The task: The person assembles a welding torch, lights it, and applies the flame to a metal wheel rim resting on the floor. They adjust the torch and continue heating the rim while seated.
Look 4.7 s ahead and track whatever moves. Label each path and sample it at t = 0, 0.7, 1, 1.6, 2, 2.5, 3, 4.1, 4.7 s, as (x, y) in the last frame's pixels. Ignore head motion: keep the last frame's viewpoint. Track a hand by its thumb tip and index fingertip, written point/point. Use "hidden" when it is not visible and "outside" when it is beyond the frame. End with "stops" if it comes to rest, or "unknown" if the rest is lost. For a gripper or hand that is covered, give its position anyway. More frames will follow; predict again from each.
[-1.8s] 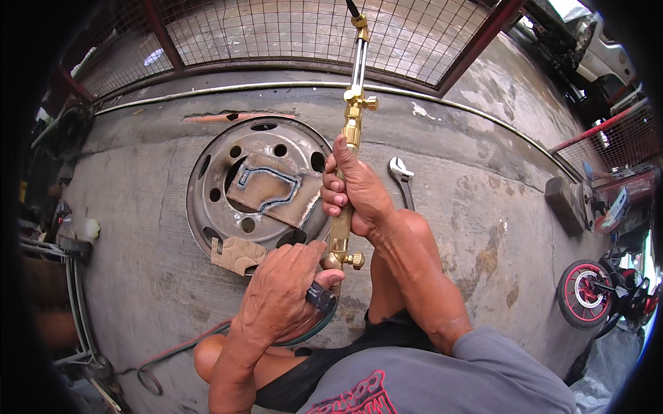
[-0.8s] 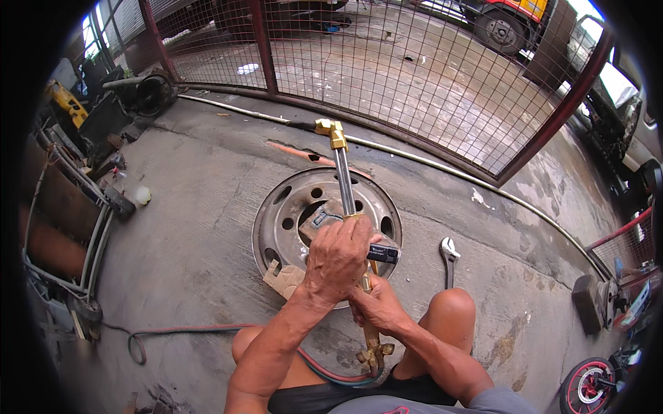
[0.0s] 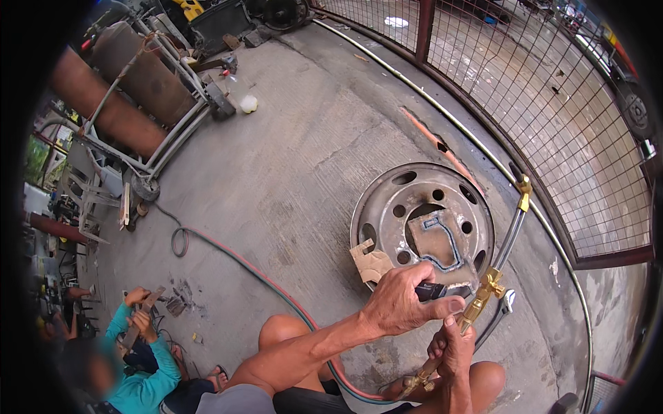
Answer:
brass cutting torch: (482, 298) (163, 114) hidden outside outside outside outside (271, 70) (274, 67)
right hand: (447, 316)/(446, 327) (133, 275)/(150, 302) unknown

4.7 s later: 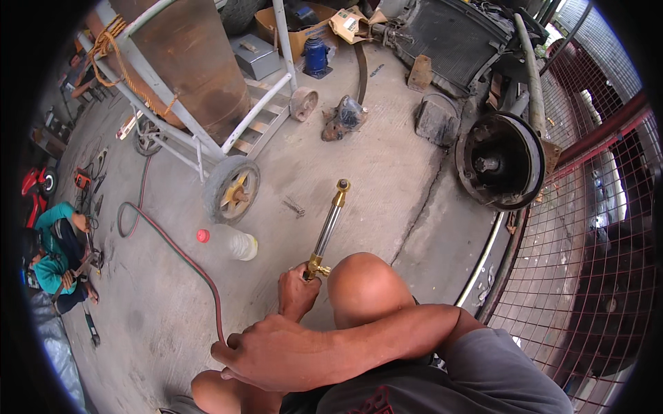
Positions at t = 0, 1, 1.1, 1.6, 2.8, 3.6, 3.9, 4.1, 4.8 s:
brass cutting torch: (313, 266) (332, 260) (332, 260) (333, 257) (331, 259) (324, 257) stops
left hand: (317, 275)/(314, 271) (332, 271)/(332, 261) (332, 271)/(331, 261) (333, 267)/(332, 260) (329, 272)/(331, 257) (325, 266)/(324, 261) stops
right hand: (233, 374)/(235, 348) (251, 364)/(245, 346) (250, 365)/(245, 346) (251, 356)/(244, 340) (363, 167)/(372, 147) (386, 255)/(387, 249) (385, 256)/(385, 257) stops

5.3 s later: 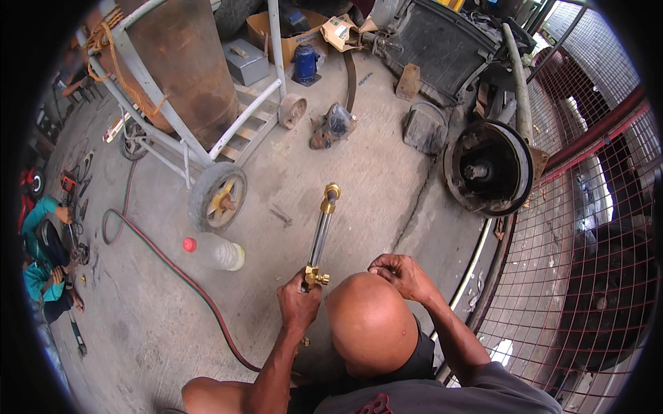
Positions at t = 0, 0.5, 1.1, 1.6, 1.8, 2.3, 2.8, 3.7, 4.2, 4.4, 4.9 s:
brass cutting torch: (312, 274) (313, 275) (315, 276) (321, 278) (324, 278) (312, 284) (286, 295) (284, 289) (289, 289) (290, 288) (289, 278)
bunch of thin tip-cleaner wires: (282, 215) (282, 215) (282, 215) (282, 215) (282, 215) (282, 215) (282, 215) (282, 215) (285, 222) (291, 222) (319, 232)
left hand: (314, 282)/(312, 275) (317, 282)/(315, 278) (320, 284)/(319, 278) (324, 287)/(324, 282) (327, 287)/(326, 283) (315, 293)/(313, 284) (293, 301)/(288, 299) (294, 297)/(289, 294) (297, 296)/(292, 292) (296, 294)/(290, 291) (291, 288)/(289, 278)
right hand: (375, 271)/(373, 271) (375, 272)/(373, 273) (377, 272)/(375, 273) (377, 273)/(376, 274) (378, 273)/(377, 272) (370, 263)/(370, 263) (285, 231)/(281, 223) (290, 240)/(286, 237) (298, 245)/(295, 240) (300, 244)/(297, 237) (327, 241)/(323, 234)

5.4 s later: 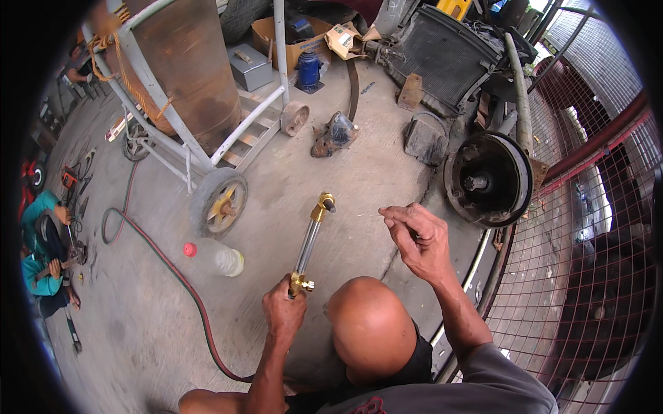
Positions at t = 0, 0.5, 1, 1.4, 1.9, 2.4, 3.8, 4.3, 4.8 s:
brass cutting torch: (297, 280) (303, 283) (308, 286) (310, 286) (310, 287) (310, 286) (310, 288) (310, 289) (303, 289)
bunch of thin tip-cleaner wires: (381, 214) (381, 213) (382, 216) (382, 218) (381, 217) (378, 216) (374, 215) (373, 215) (392, 204)
left hand: (297, 290)/(295, 278) (301, 294)/(301, 281) (305, 298)/(307, 284) (306, 299)/(308, 287) (308, 300)/(309, 287) (307, 300)/(308, 287) (309, 301)/(311, 290) (310, 301)/(310, 291) (303, 302)/(305, 290)
right hand: (394, 225)/(382, 211) (389, 219)/(378, 205) (388, 223)/(381, 212) (385, 225)/(381, 215) (383, 223)/(379, 214) (382, 224)/(375, 214) (377, 221)/(372, 214) (373, 222)/(369, 213) (393, 212)/(392, 205)

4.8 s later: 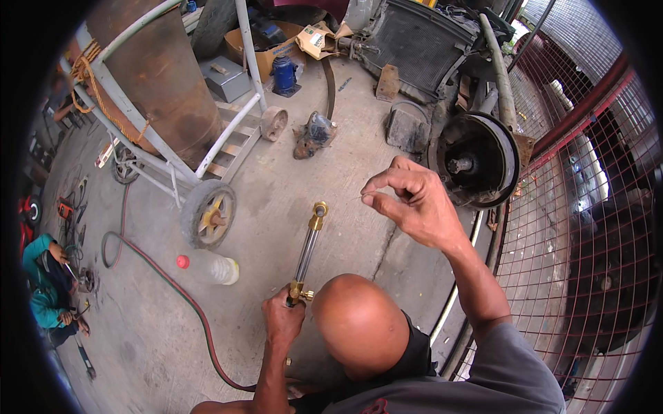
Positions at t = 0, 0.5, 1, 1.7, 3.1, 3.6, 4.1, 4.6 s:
brass cutting torch: (296, 289) (296, 288) (298, 287) (301, 288) (177, 264) (171, 341) (234, 334) (237, 335)
bunch of thin tip-cleaner wires: (365, 195) (342, 221) (356, 210) (360, 212) (136, 159) (317, 199) (357, 263) (330, 265)
left hand: (298, 302)/(299, 290) (296, 301)/(296, 290) (298, 300)/(298, 290) (301, 302)/(302, 286) (186, 277)/(166, 257) (167, 361)/(170, 335) (224, 350)/(231, 329) (230, 348)/(235, 328)
right hand: (368, 202)/(366, 196) (349, 230)/(341, 219) (347, 218)/(345, 213) (345, 220)/(345, 216) (151, 162)/(146, 162) (313, 184)/(302, 178) (362, 270)/(359, 263) (330, 272)/(325, 267)

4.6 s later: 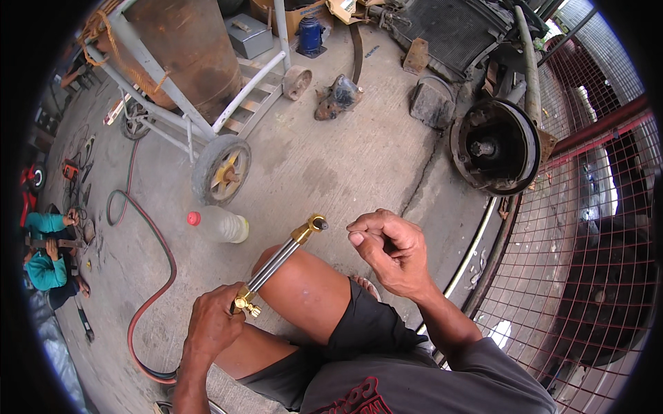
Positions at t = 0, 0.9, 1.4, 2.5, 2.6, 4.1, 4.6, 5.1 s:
bunch of thin tip-cleaner wires: (354, 231) (352, 234) (349, 236) (338, 218) (338, 218) (343, 224) (337, 216) (336, 214)
left hand: (237, 310)/(244, 289) (239, 311)/(244, 283) (238, 309)/(245, 285) (239, 313)/(242, 301) (239, 314)/(242, 302) (238, 309)/(244, 290) stops
right hand: (353, 238)/(349, 232) (349, 242)/(346, 233) (354, 242)/(341, 229) (339, 229)/(332, 227) (339, 229)/(332, 227) (353, 234)/(340, 222) (344, 223)/(332, 219) (338, 221)/(328, 219)

